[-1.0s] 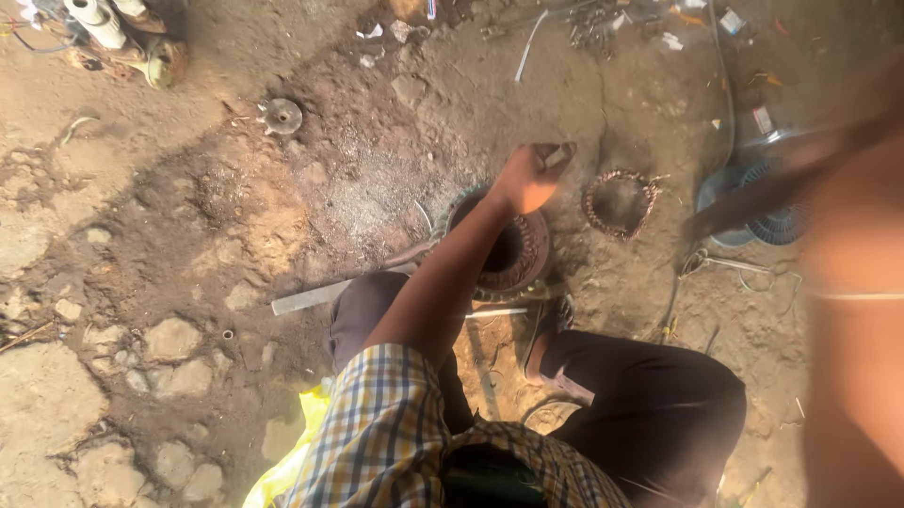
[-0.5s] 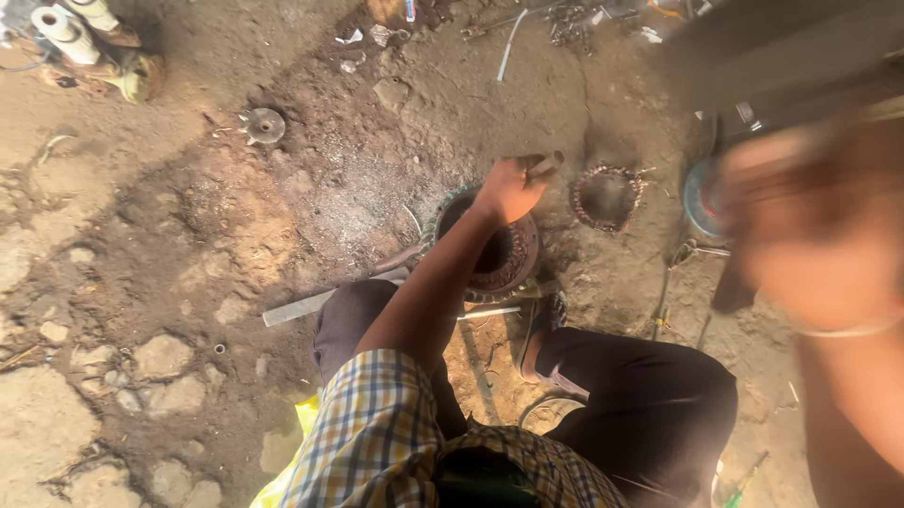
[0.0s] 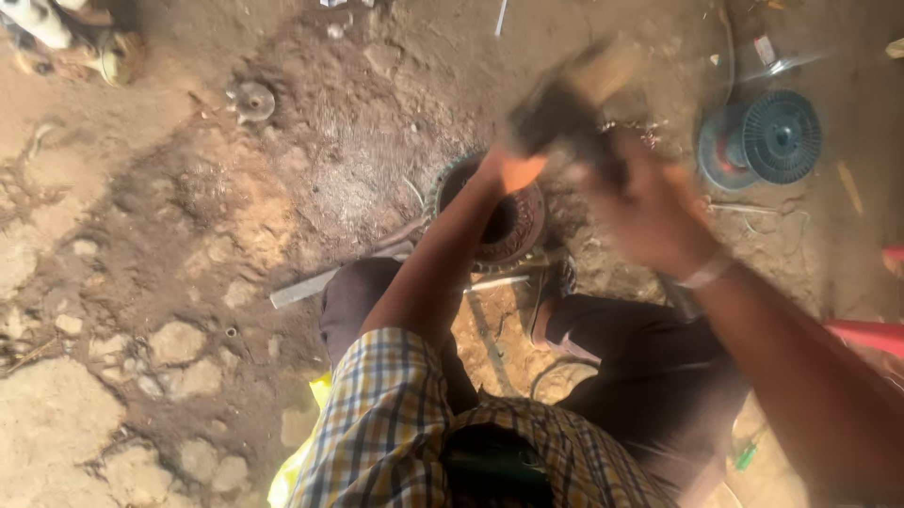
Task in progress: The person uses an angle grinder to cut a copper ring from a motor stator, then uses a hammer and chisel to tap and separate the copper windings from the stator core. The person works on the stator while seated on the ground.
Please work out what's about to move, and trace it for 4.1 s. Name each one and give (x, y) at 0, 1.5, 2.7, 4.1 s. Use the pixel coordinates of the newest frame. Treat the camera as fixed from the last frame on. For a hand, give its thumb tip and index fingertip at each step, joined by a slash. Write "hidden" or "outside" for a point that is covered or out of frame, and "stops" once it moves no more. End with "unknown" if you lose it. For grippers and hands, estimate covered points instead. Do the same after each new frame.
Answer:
hammer with dark handle: (599, 155) (732, 116) (630, 225) (601, 234)
metal chisel: hidden (523, 125) (470, 178) (467, 161)
left hand: (570, 142)/(554, 117) (539, 119)/(533, 120) (498, 167)/(504, 190) (488, 150)/(489, 183)
right hand: (593, 179)/(610, 157) (715, 99)/(730, 63) (617, 223)/(627, 232) (581, 238)/(589, 237)

